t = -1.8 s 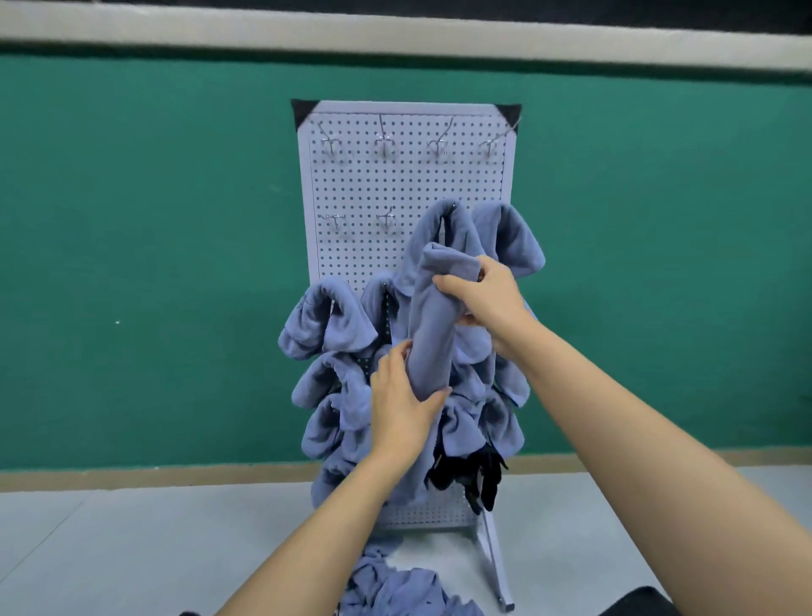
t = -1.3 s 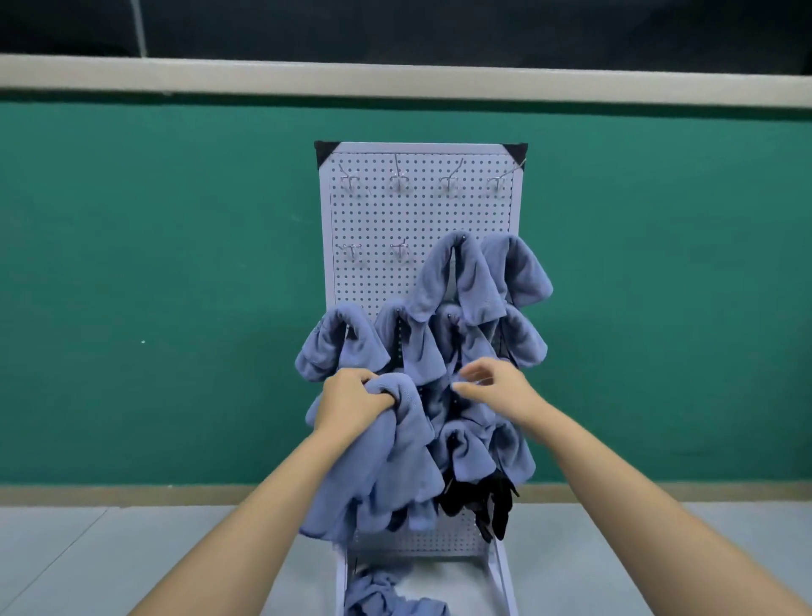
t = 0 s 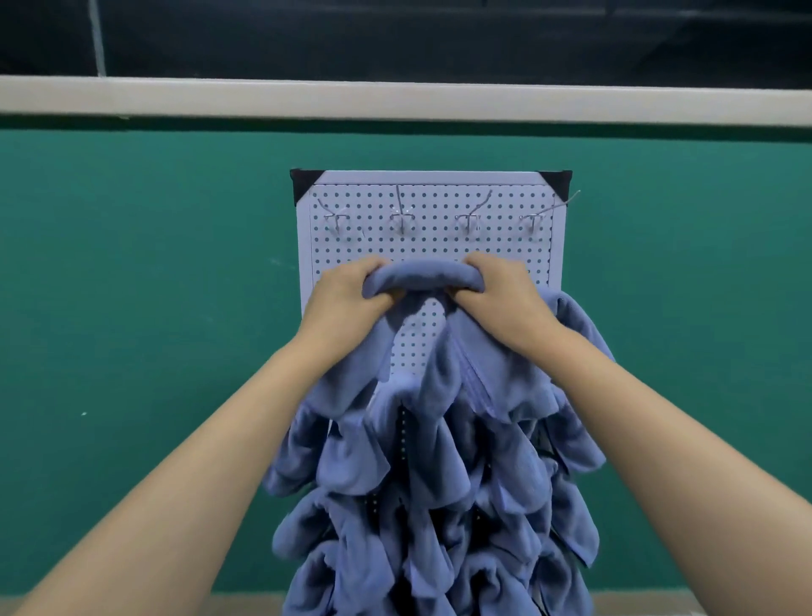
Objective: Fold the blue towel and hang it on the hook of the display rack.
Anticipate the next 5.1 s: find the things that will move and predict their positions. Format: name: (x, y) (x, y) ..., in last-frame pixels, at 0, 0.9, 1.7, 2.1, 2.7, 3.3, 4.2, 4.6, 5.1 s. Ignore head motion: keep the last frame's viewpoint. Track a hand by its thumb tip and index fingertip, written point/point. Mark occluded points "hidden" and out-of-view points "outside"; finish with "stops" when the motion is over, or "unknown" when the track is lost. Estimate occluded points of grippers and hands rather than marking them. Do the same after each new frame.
blue towel: (425, 282) (408, 334) (407, 359) stops
left hand: (392, 289)/(385, 294) (377, 335)/(395, 305) (393, 607)/(394, 613) outside outside outside outside (415, 576)/(450, 587) (363, 557)/(374, 567)
right hand: (461, 288)/(470, 292) (441, 338)/(437, 332) outside/(466, 605) outside outside outside (454, 608)/(447, 613) (506, 584)/outside (520, 569)/(507, 570)

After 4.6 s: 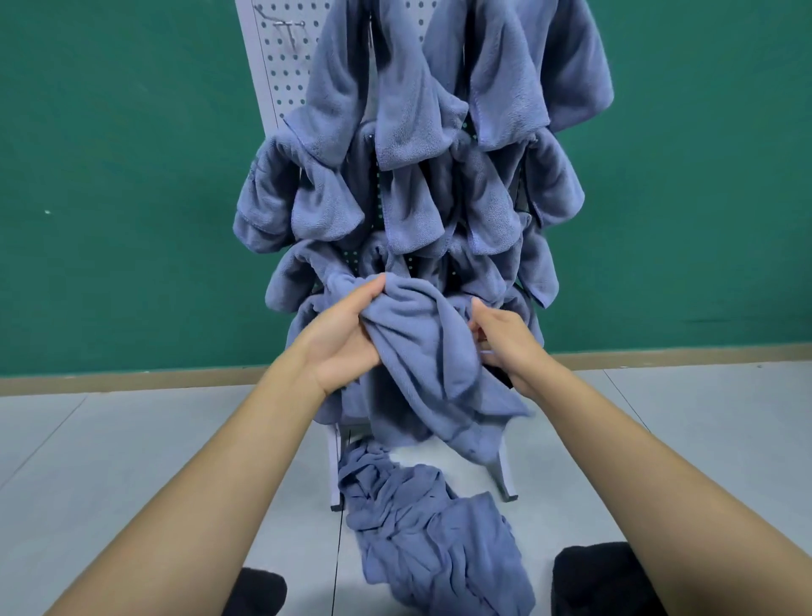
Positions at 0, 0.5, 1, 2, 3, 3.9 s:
blue towel: (425, 362) (400, 371) (413, 375) (402, 392) (389, 389) (410, 412)
left hand: (387, 278)/(419, 291) (341, 277)/(353, 292) (323, 304)/(318, 314) (288, 351)/(310, 349) (382, 307)/(389, 318) (375, 287)/(388, 306)
right hand: (471, 299)/(469, 332) (485, 285)/(473, 291) (519, 288)/(509, 289) (514, 336)/(505, 334) (405, 308)/(414, 313) (420, 326)/(430, 332)

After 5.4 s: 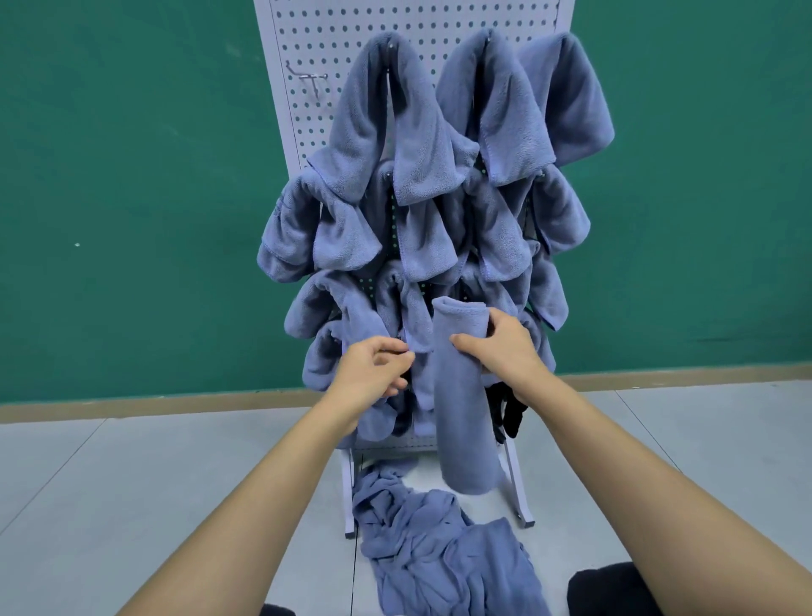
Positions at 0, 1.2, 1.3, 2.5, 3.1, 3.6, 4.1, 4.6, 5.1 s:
blue towel: (463, 394) (369, 248) (360, 217) (308, 107) (303, 117) (308, 124) stops
blue towel: hidden hidden hidden hidden hidden hidden (481, 586) (478, 589) (471, 546)
left hand: (411, 354)/(407, 350) (352, 242)/(350, 247) (362, 227)/(347, 219) (292, 144)/(287, 130) (292, 157)/(268, 137) (366, 361)/(370, 360) (404, 533)/(414, 542) (447, 560)/(446, 563) (452, 478)/(458, 484)
right hand: (454, 335)/(464, 326) (390, 240)/(374, 227) (395, 202)/(370, 194) (355, 127)/(345, 108) (337, 161)/(347, 115) (430, 377)/(425, 370) (484, 528)/(475, 527) (483, 545)/(475, 542) (469, 500)/(461, 479)

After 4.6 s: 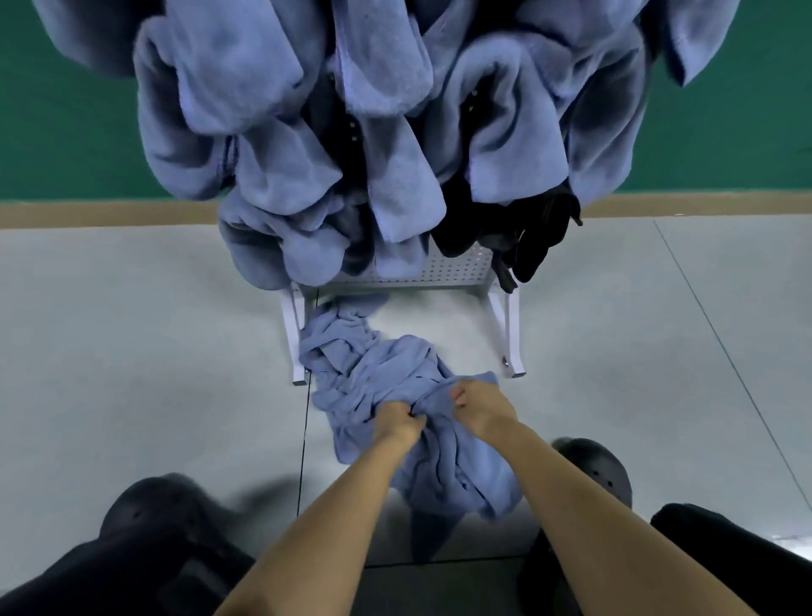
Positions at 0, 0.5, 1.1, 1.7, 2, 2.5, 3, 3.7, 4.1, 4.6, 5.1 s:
blue towel: (450, 457) (449, 432) (352, 455) (330, 425) (235, 110) hidden (313, 309) (354, 318) (371, 308) (333, 315) (288, 424)
left hand: (416, 417)/(414, 426) (430, 339)/(438, 347) (409, 294)/(302, 289) outside/(368, 82) unknown
right hand: (462, 404)/(452, 398) (452, 365)/(442, 336) (512, 128)/(529, 135) (459, 27)/(497, 78) (407, 70)/(384, 196) unknown

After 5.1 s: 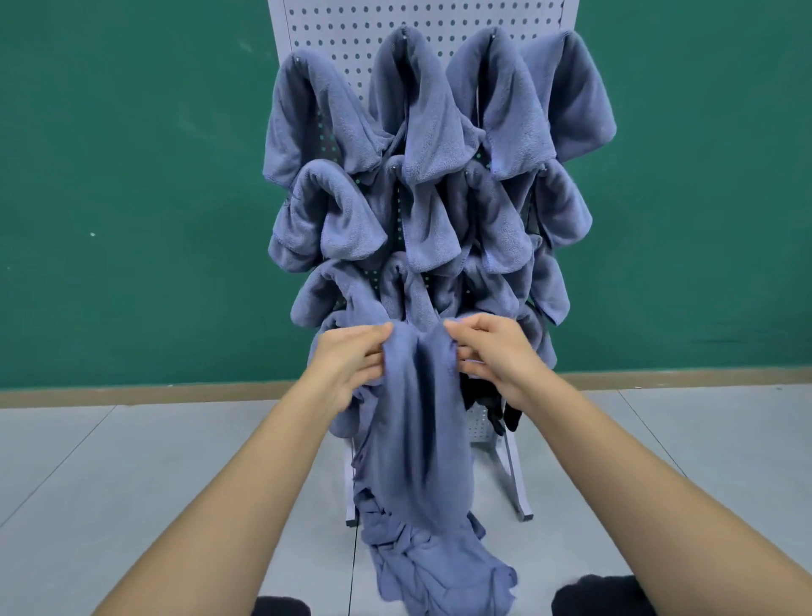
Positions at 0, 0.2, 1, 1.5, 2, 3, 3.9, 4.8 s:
blue towel: (419, 419) (414, 421) (438, 428) (440, 418) (435, 393) (458, 250) (487, 175) outside
left hand: (393, 327)/(394, 332) (413, 323)/(422, 325) (405, 323)/(406, 333) (428, 348)/(406, 371) (431, 349)/(431, 334) (498, 266)/(464, 241) (505, 117)/(524, 117) outside
right hand: (445, 323)/(452, 331) (422, 324)/(424, 332) (450, 346)/(466, 354) (451, 353)/(473, 361) (454, 339)/(440, 342) (465, 172)/(477, 165) (530, 165)/(527, 119) outside

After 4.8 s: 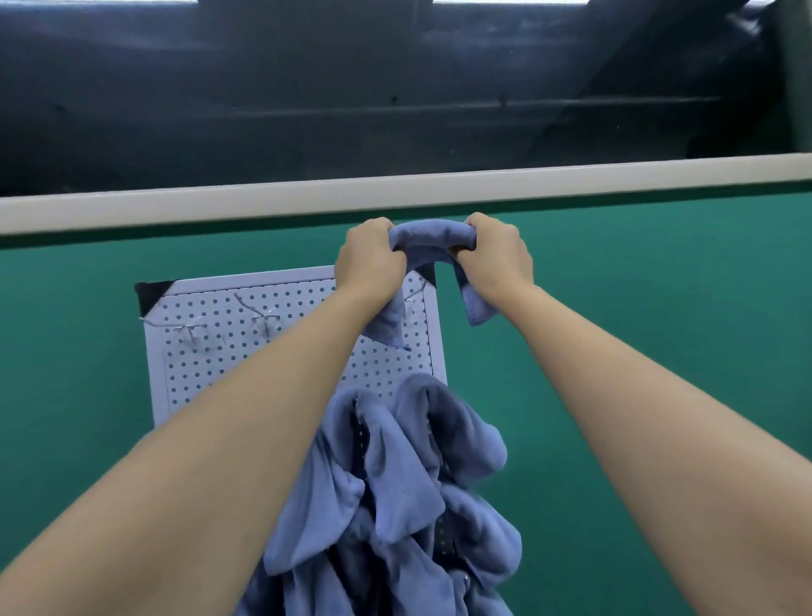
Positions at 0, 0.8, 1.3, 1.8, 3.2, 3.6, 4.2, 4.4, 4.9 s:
blue towel: (431, 241) (434, 350) (434, 350) (434, 350) (434, 350) (434, 350) (434, 350) hidden hidden
left hand: (385, 251)/(391, 249) (399, 384)/(377, 351) outside outside outside outside outside outside outside
right hand: (467, 250)/(468, 244) (456, 392)/(467, 355) outside outside outside outside outside outside outside

